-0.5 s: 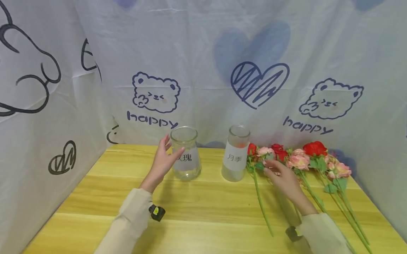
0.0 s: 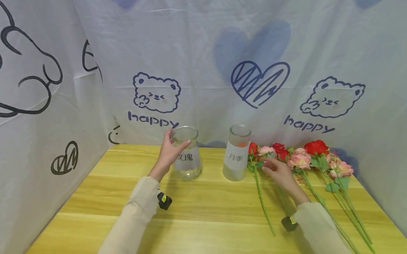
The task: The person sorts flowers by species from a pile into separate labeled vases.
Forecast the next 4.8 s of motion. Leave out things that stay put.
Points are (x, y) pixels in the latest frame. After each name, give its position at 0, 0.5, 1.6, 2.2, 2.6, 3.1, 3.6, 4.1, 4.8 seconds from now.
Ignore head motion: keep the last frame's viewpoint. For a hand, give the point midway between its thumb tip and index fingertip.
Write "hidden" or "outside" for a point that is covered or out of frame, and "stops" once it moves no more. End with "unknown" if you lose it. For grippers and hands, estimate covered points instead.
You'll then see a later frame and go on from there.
open red rose with leafy stem: (253, 149) (253, 149) (253, 149) (258, 134) (282, 128) (311, 135) (319, 129) (320, 119) (312, 106)
right hand: (258, 161) (255, 165) (252, 176) (256, 166) (261, 160) (269, 153) (270, 141) (267, 130) (257, 117)

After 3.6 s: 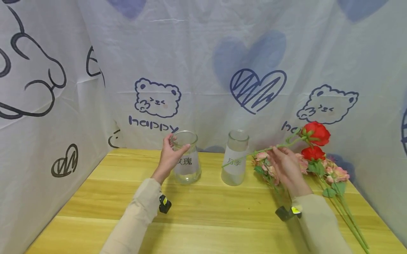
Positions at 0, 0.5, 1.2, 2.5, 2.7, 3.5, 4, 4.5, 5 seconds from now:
open red rose with leafy stem: (315, 134) (315, 124) (308, 112) (266, 106) (259, 99) (193, 74) (194, 98) stops
right hand: (268, 146) (265, 135) (255, 122) (220, 123) (215, 124) (191, 118) (191, 119) (193, 120) (234, 120)

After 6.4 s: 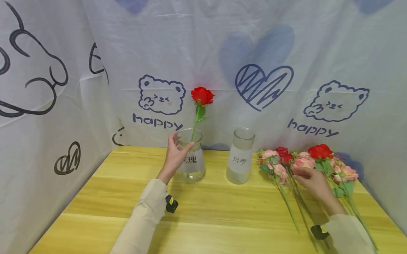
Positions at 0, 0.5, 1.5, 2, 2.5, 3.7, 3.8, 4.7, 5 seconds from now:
red rosebud on long stem: (286, 157) (286, 157) (290, 156) (296, 145) (302, 138) (337, 139) (336, 139) (325, 126) (313, 121)
right hand: (287, 169) (290, 181) (287, 182) (288, 173) (286, 166) (282, 149) (281, 148) (269, 130) (260, 125)

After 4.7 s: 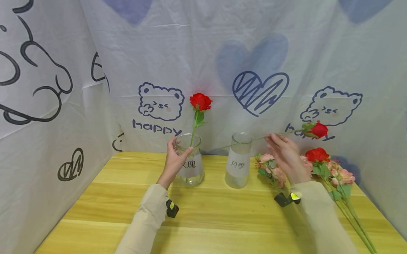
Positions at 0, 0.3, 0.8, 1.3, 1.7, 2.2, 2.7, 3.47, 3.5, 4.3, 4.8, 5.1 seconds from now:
red rosebud on long stem: (319, 130) (307, 125) (295, 118) (282, 112) (276, 111) (262, 103) (229, 83) (190, 82) (190, 83) (181, 103) stops
right hand: (266, 134) (257, 129) (247, 123) (235, 120) (230, 120) (220, 120) (205, 116) (190, 120) (190, 120) (194, 123) (203, 121) (214, 121)

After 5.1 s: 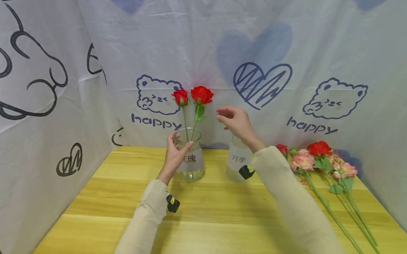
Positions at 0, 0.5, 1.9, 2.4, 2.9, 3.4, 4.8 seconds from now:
red rosebud on long stem: (282, 150) (282, 150) (282, 150) (282, 150) (280, 150) (276, 145) (325, 116)
right hand: (215, 115) (240, 124) (292, 174) (292, 180) (289, 183) (289, 181) (296, 162)

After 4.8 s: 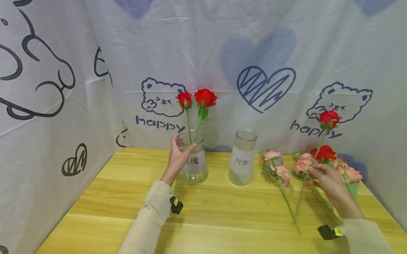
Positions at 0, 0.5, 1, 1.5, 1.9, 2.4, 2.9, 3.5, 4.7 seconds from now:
red rosebud on long stem: (329, 119) (340, 128) (334, 129) (327, 116) (320, 98) (307, 90) (301, 86) (286, 83) (229, 53)
right hand: (300, 166) (292, 164) (284, 159) (274, 143) (267, 129) (253, 120) (243, 113) (229, 111) (201, 110)

